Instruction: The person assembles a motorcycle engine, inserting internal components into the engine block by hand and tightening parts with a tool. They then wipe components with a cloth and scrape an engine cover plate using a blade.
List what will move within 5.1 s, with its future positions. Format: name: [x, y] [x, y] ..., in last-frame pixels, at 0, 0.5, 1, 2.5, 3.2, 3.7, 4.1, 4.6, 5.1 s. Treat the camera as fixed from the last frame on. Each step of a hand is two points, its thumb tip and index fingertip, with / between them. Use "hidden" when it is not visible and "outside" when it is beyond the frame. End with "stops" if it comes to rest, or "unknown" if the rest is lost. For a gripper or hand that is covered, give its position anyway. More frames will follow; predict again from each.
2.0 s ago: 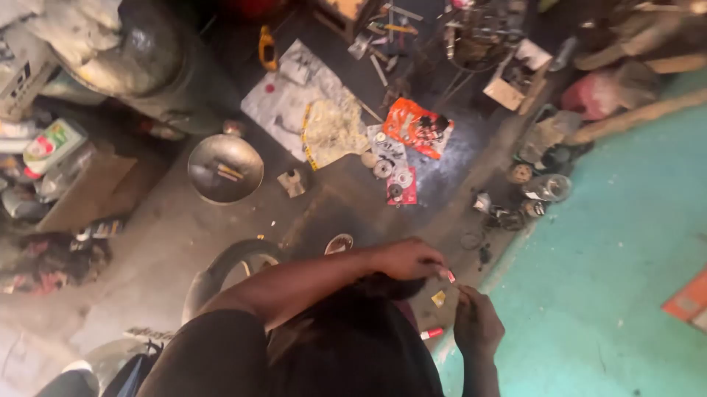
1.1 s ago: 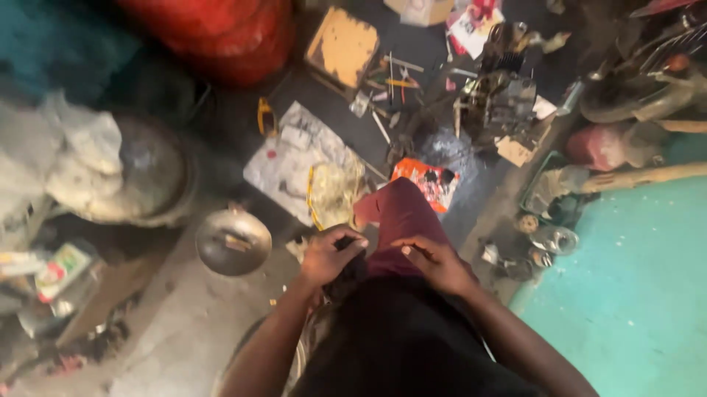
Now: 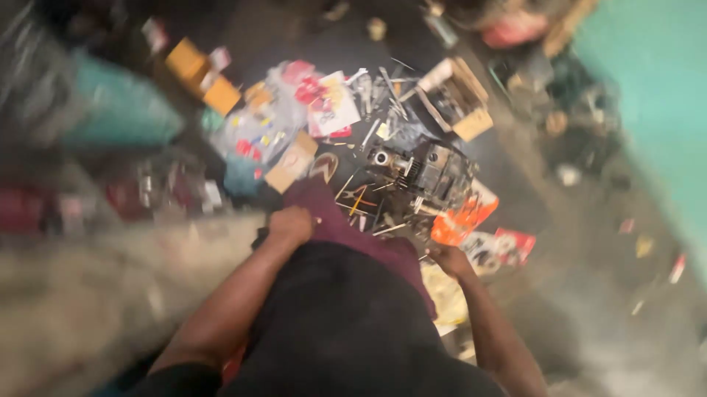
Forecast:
left hand: [319, 220]/[304, 221] [294, 254]/[302, 258] [363, 216]/[353, 218] [365, 198]/[369, 197] [355, 216]/[357, 214] [357, 213]/[361, 211] [356, 215]/[355, 216] [354, 217]/[349, 222] [351, 215]/[354, 212]
right hand: [422, 251]/[430, 251] [405, 276]/[412, 287] [389, 230]/[389, 232] [367, 214]/[372, 209] [362, 218]/[362, 217] [363, 218]/[366, 215] [360, 219]/[363, 216] [355, 224]/[355, 219] [360, 219]/[362, 216]

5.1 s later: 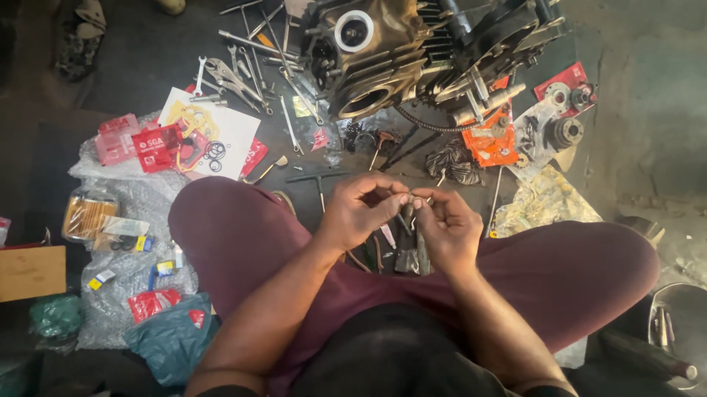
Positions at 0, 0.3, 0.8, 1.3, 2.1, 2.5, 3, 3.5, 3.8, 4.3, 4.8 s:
tiny thin metal pin: [411, 198] [412, 199] [423, 188] [431, 184] [423, 181] [392, 177] [374, 180] hidden hidden hidden hidden
left hand: [400, 202]/[402, 191] [403, 205]/[405, 196] [408, 208]/[416, 184] [415, 213]/[425, 184] [416, 193]/[418, 168] [380, 157]/[384, 161] [364, 147]/[368, 155] [389, 133]/[395, 114] [408, 147]/[413, 133] [413, 140]/[416, 127] [420, 149]/[420, 125]
right hand: [417, 202]/[419, 192] [417, 200]/[423, 193] [424, 187]/[434, 183] [437, 188]/[442, 181] [437, 183]/[433, 182] [410, 187]/[404, 182] [388, 203]/[380, 185] [415, 171]/[406, 169] [432, 157]/[421, 149] [429, 156]/[415, 143] [434, 157]/[410, 143]

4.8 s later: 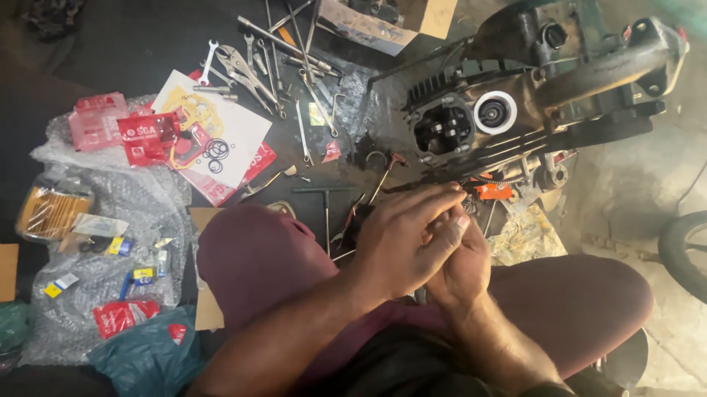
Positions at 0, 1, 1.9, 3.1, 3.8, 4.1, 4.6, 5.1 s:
tiny thin metal pin: hidden hidden hidden [450, 192] [439, 191] stops
left hand: [463, 224]/[461, 192] [456, 241]/[455, 196] [468, 244]/[464, 189] [441, 222]/[441, 203] [427, 215]/[427, 196] [425, 214]/[422, 195] stops
right hand: [458, 211]/[436, 193] [457, 211]/[444, 195] [456, 208]/[447, 207] [468, 193]/[458, 189] [469, 200]/[464, 192] [471, 202]/[467, 195] [466, 207]/[465, 198] [460, 210]/[457, 201]

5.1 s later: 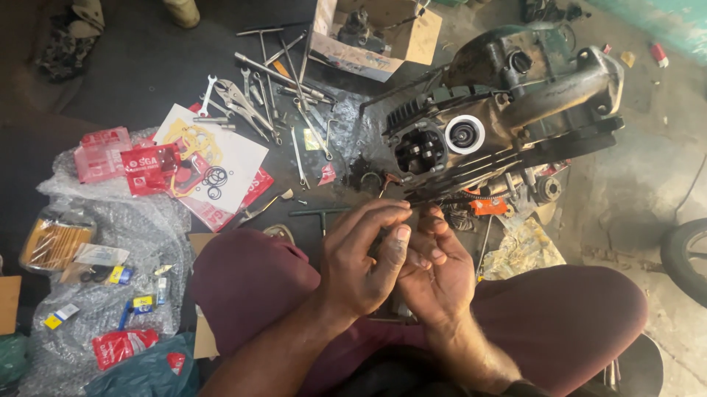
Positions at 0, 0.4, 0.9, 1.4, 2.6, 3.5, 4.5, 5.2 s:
tiny thin metal pin: [418, 205] [417, 210] [410, 213] [419, 221] [410, 213] [416, 222] [407, 222] [402, 225]
left hand: [403, 230]/[402, 212] [405, 231]/[404, 213] [397, 224]/[394, 207] [388, 224]/[391, 210] [374, 219]/[380, 207] [372, 216]/[374, 199] [369, 212]/[372, 197] [375, 205]/[370, 186]
right hand: [443, 221]/[439, 214] [436, 232]/[431, 222] [426, 232]/[420, 230] [424, 241]/[418, 231] [420, 234]/[417, 227] [419, 242]/[419, 238] [410, 242]/[409, 235] [404, 243]/[404, 241]

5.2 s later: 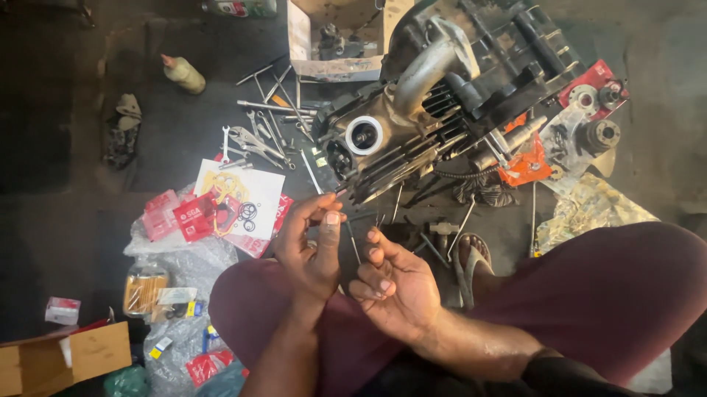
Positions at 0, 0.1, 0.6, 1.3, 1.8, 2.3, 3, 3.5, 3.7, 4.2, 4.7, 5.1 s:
motorcycle engine with finned cylinder head: [444, 90] [444, 90] [444, 90] [430, 93] [436, 94] [426, 97] [416, 111] [422, 109] [426, 105] [431, 113] [433, 116] [429, 120]
tiny thin metal pin: [374, 225] [374, 226] [380, 223] [376, 234] [377, 230] [391, 201] hidden hidden hidden hidden hidden hidden
left hand: [334, 213]/[328, 196] [332, 211]/[325, 195] [359, 214]/[314, 181] [366, 196]/[321, 159] [364, 199]/[320, 168] [356, 201]/[312, 171] [342, 200]/[308, 171] [344, 202]/[310, 173] [344, 197]/[313, 171] [341, 195]/[314, 172] [340, 194]/[318, 174] [339, 193]/[319, 174]
right hand: [383, 242]/[377, 240] [382, 241]/[376, 240] [393, 243]/[385, 241] [391, 240]/[384, 246] [392, 240]/[380, 248] [405, 211]/[397, 205] [392, 241]/[385, 213] [356, 218]/[354, 183] [355, 217]/[347, 180] [358, 227]/[343, 185] [369, 219]/[358, 185] [361, 221]/[347, 194]

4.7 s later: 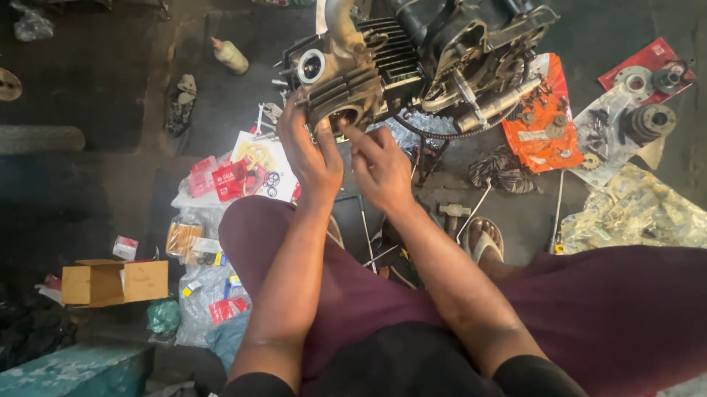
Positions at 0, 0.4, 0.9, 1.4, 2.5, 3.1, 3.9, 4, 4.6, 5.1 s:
right hand: [358, 155]/[346, 119] [351, 157]/[337, 128] [349, 161]/[332, 132] [357, 165]/[347, 133] [477, 58]/outside [389, 121]/[377, 33] [385, 124]/[380, 23] [385, 122]/[380, 25] [374, 127]/[377, 26] [374, 120]/[371, 24]

